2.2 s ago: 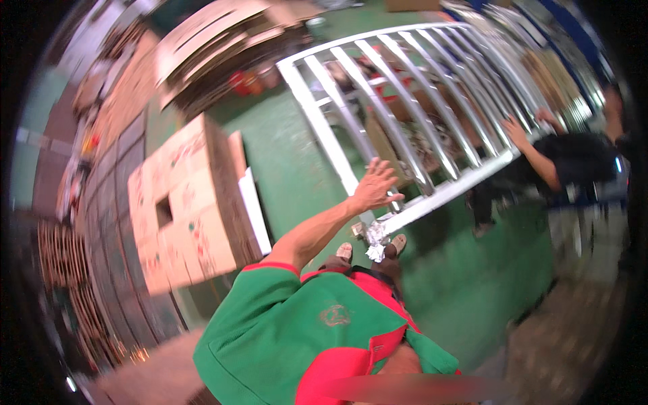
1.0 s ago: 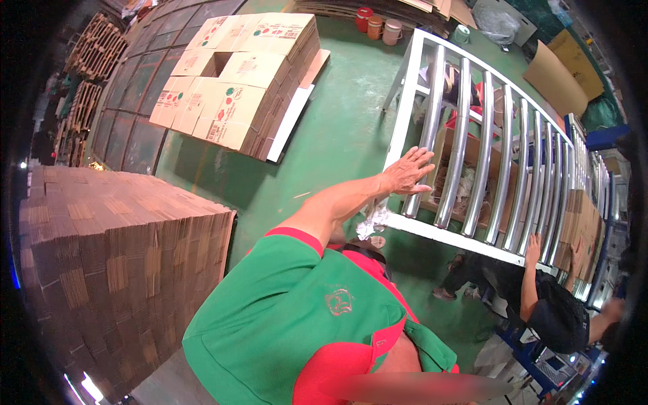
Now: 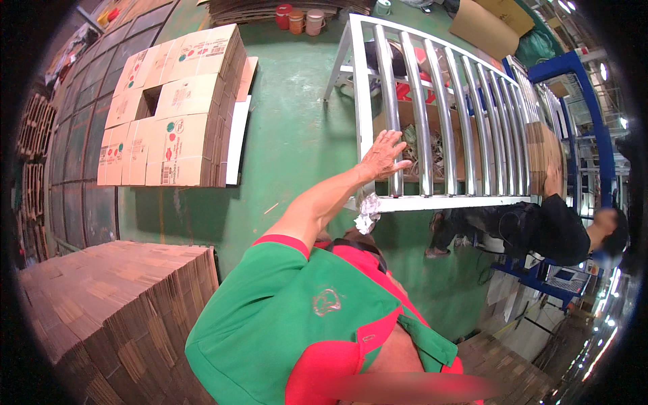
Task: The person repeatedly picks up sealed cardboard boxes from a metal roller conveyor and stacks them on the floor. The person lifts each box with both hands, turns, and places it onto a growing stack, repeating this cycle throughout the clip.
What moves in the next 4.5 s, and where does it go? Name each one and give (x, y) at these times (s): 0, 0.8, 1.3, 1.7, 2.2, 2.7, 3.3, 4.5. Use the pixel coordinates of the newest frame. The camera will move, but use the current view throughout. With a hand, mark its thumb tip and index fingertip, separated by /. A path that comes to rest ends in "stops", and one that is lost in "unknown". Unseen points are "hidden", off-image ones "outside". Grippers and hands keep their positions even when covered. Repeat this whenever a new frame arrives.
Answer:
strapped bundle of flattened printed cardboard boxes: (543, 156) (543, 156) (543, 156) (543, 156) (543, 156) (479, 143) (440, 134) (464, 66)
left hand: (409, 164)/(404, 143) (392, 154)/(390, 134) (379, 149)/(376, 128) (390, 147)/(381, 126) (453, 152)/(434, 134) (402, 131)/(390, 127) (347, 97)/(352, 101) outside
right hand: (385, 289)/(387, 271) (416, 287)/(419, 261) (435, 287)/(438, 256) (452, 275)/(457, 240) (503, 222)/(508, 200) (518, 174)/(529, 171) (499, 153)/(493, 148) (444, 164)/(436, 158)

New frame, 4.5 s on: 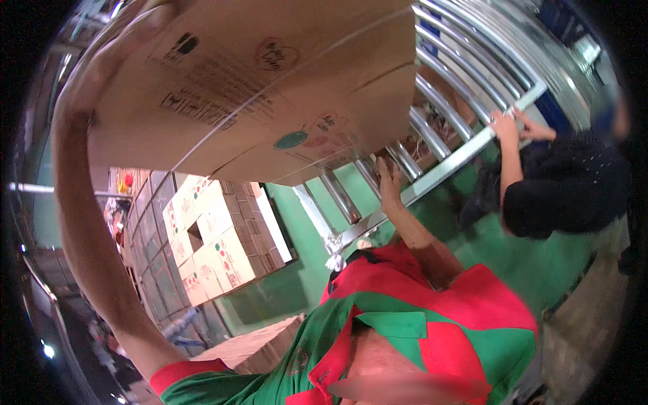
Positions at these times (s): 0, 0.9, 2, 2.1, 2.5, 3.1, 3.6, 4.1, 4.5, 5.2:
strapped bundle of flattened printed cardboard boxes: (278, 96) (291, 71) (291, 75) (293, 80) (317, 84) (245, 94) (171, 237) (196, 266) (218, 272) (223, 267)
left hand: (157, 85)/(147, 53) (183, 21)/outside (156, 23)/(140, 7) (133, 33)/(122, 14) (178, 145)/(171, 129) (201, 208)/(154, 190) (158, 308)/(157, 284) (198, 310)/(204, 303) (220, 318)/(224, 311) (219, 303)/(226, 297)
right hand: (381, 160)/(382, 156) (403, 130)/(377, 124) outside outside (401, 131)/(384, 138) (386, 107)/(364, 104) (261, 138)/(248, 121) (229, 192)/(236, 189) (234, 223)/(247, 214) (250, 210)/(256, 212)

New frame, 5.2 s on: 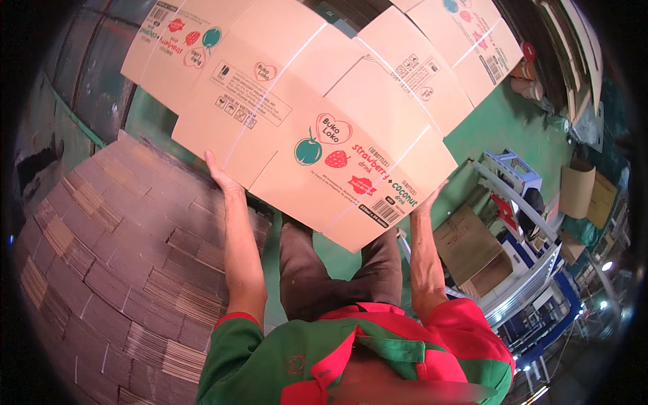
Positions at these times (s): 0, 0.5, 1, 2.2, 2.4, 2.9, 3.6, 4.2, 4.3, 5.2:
strapped bundle of flattened printed cardboard boxes: (309, 132) (306, 136) (308, 130) (329, 156) (330, 157) (342, 194) (342, 194) hidden hidden hidden
left hand: (206, 151)/(219, 134) (217, 154)/(232, 136) (225, 174)/(235, 159) (303, 194)/(316, 175) (307, 214)/(318, 191) (324, 233)/(331, 211) (342, 295)/(336, 286) (405, 316)/(405, 318) (416, 319)/(419, 324) (424, 319)/(429, 320)
right hand: (445, 178)/(429, 162) (435, 178)/(418, 170) (456, 119)/(466, 105) (426, 103)/(424, 99) (435, 120)/(432, 110) (465, 162)/(444, 158) (385, 195)/(390, 185) (325, 229)/(336, 222) (324, 231)/(335, 222) (344, 304)/(346, 292)

